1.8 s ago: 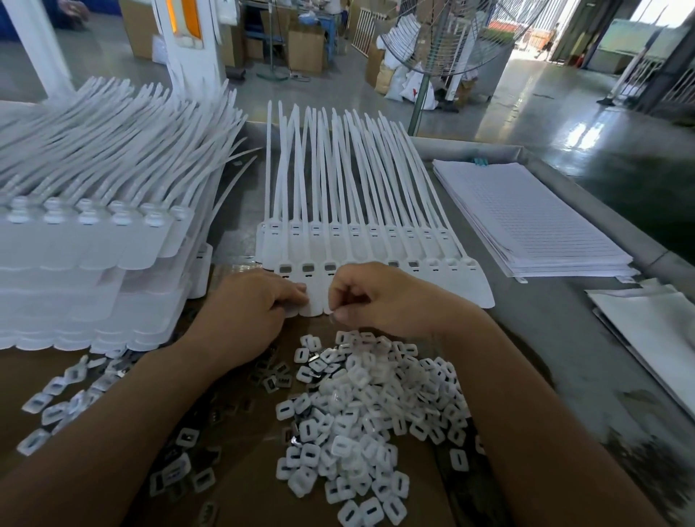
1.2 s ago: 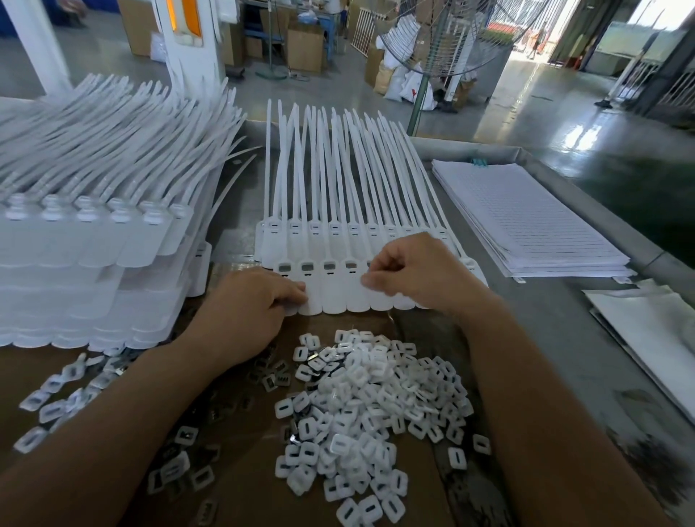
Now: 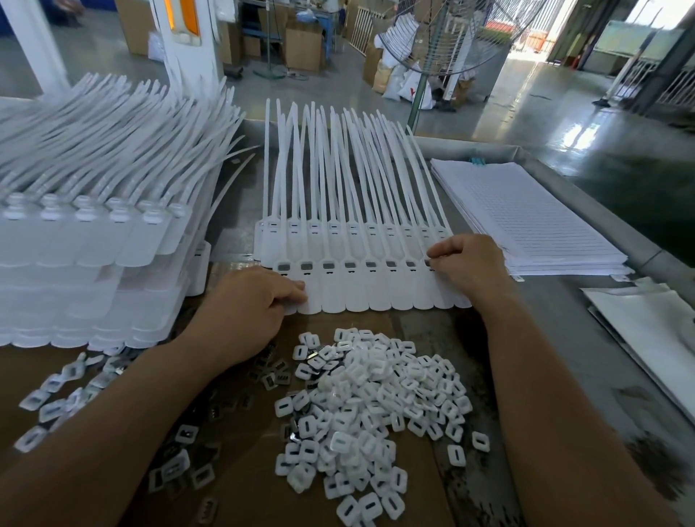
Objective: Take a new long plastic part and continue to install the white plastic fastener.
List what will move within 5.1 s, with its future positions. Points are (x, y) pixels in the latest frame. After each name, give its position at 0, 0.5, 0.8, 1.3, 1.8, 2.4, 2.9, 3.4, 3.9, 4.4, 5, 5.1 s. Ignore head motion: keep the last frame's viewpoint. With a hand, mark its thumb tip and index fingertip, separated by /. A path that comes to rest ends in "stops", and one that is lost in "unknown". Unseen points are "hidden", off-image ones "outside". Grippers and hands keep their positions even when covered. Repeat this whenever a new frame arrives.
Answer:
small metal locking clip: hidden hidden hidden hidden hidden (328, 320) (424, 232) (451, 261) stops
right hand: (427, 259)/(425, 252) (328, 315)/(321, 312) (302, 345)/(313, 338) (319, 351)/(312, 350) (319, 349)/(312, 343) (327, 321)/(317, 315) (418, 237)/(414, 226) (457, 251)/(446, 253) (445, 259)/(446, 251) (445, 259)/(441, 254) (447, 252)/(444, 249) (458, 242)/(453, 237)

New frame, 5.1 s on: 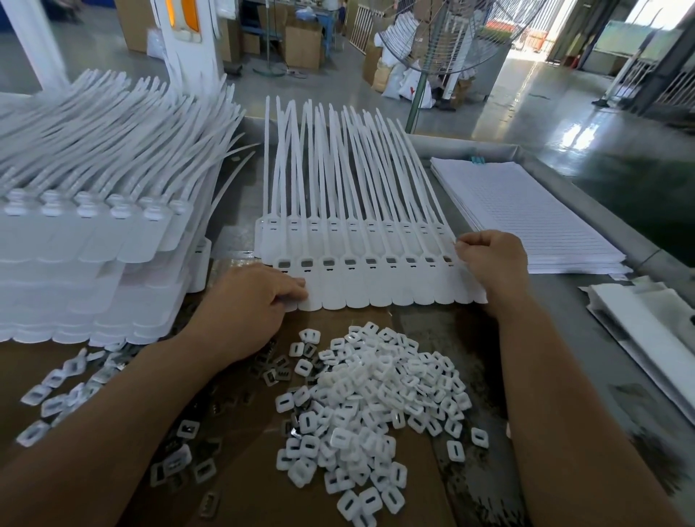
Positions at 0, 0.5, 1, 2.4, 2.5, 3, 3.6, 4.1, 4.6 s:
small metal locking clip: hidden hidden hidden (330, 320) (331, 313) (370, 286) (475, 249) (465, 258) (463, 259)
right hand: (456, 241)/(452, 237) (315, 331)/(308, 325) (305, 352)/(296, 345) (326, 321)/(318, 319) (328, 313)/(324, 313) (369, 278)/(366, 282) (479, 249)/(471, 247) (463, 258)/(463, 256) (462, 257)/(461, 252)

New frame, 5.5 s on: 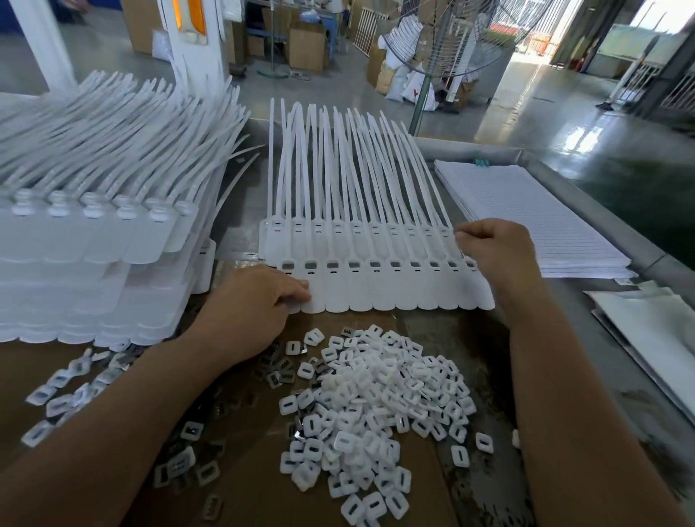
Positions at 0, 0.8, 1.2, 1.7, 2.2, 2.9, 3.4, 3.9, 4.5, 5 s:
white plastic fastener: hidden hidden (328, 276) (289, 267) stops
white plastic fastener: hidden (306, 333) (306, 333) (306, 333) (306, 333) (306, 333) (310, 335) (319, 300) (318, 260) (313, 261)
left hand: (286, 291)/(315, 281) (293, 293)/(320, 287) (299, 289)/(325, 277) (296, 292)/(319, 296) (294, 295)/(317, 299) (290, 295)/(323, 295) (297, 287)/(316, 300) (295, 291)/(315, 298) (292, 292)/(315, 293) (295, 286)/(321, 285)
right hand: (456, 233)/(450, 225) (311, 339)/(310, 330) (325, 274)/(321, 273) (298, 259)/(294, 264) (292, 257)/(284, 250) (314, 313)/(308, 304) (305, 326)/(289, 325) (309, 297)/(300, 294) (316, 253)/(309, 254) (311, 254)/(304, 257)

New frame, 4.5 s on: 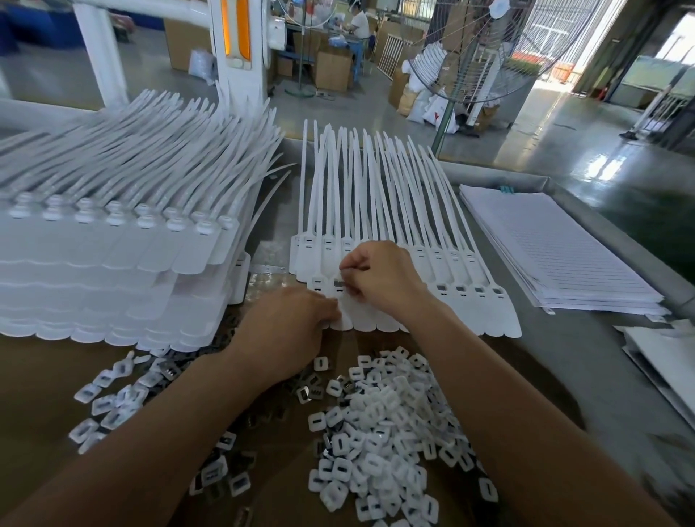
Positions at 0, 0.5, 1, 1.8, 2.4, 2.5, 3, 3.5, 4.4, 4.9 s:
white plastic fastener: (321, 363) (321, 363) (321, 363) (320, 362) (337, 346) (348, 327) (361, 280) stops
left hand: (321, 309)/(341, 311) (324, 303)/(348, 303) (323, 306)/(344, 310) (314, 312)/(348, 305) (319, 313)/(349, 309) (317, 312)/(349, 305) (326, 306)/(346, 300) stops
right hand: (344, 271)/(337, 272) (339, 272)/(331, 275) (343, 275)/(339, 271) (313, 363)/(304, 348) (332, 342)/(322, 337) (343, 325)/(337, 323) (361, 273)/(353, 275) (358, 275)/(353, 271) (363, 284)/(358, 271) (352, 356)/(353, 352)

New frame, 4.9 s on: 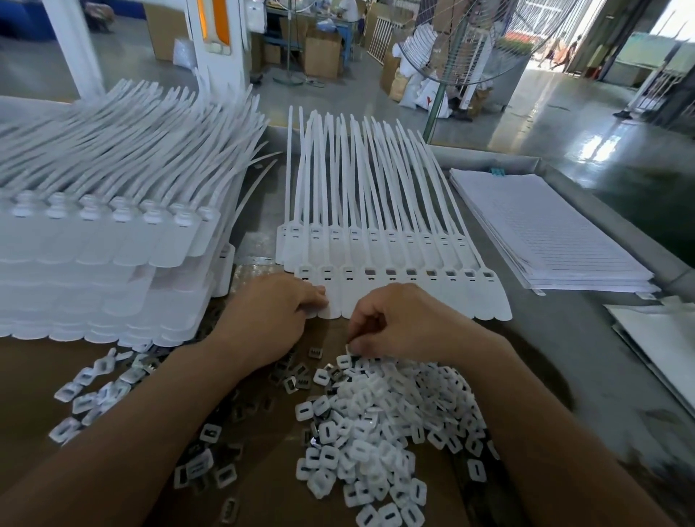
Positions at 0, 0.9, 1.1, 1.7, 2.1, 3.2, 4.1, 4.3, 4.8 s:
white plastic fastener: (350, 350) (378, 274) (380, 274) (371, 270) stops
white plastic fastener: hidden hidden hidden hidden hidden hidden (396, 337) (394, 292) (392, 269)
right hand: (341, 344)/(341, 340) (373, 269)/(368, 273) (381, 276)/(370, 270) (373, 263)/(367, 264) (379, 261)/(370, 262) (379, 274)/(371, 266) (388, 345)/(389, 332) (389, 299)/(387, 292) (389, 262)/(386, 262)

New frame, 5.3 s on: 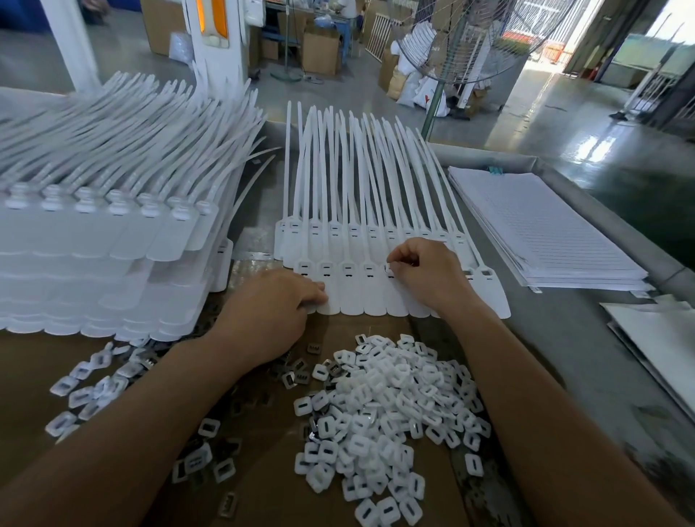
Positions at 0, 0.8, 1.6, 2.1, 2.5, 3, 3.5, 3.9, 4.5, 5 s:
white plastic fastener: hidden hidden (406, 337) (407, 317) (418, 264) (409, 267) stops
white plastic fastener: hidden hidden hidden (421, 344) (421, 344) (421, 344) (421, 344) (421, 344) (418, 344) (411, 291)
right hand: (390, 259)/(385, 259) (384, 262)/(386, 255) (398, 345)/(399, 332) (398, 321)/(401, 311) (419, 259)/(413, 258) (407, 261)/(403, 264) (410, 264)/(407, 257) (413, 263)/(410, 259) (408, 350)/(413, 340) (404, 298)/(418, 290)

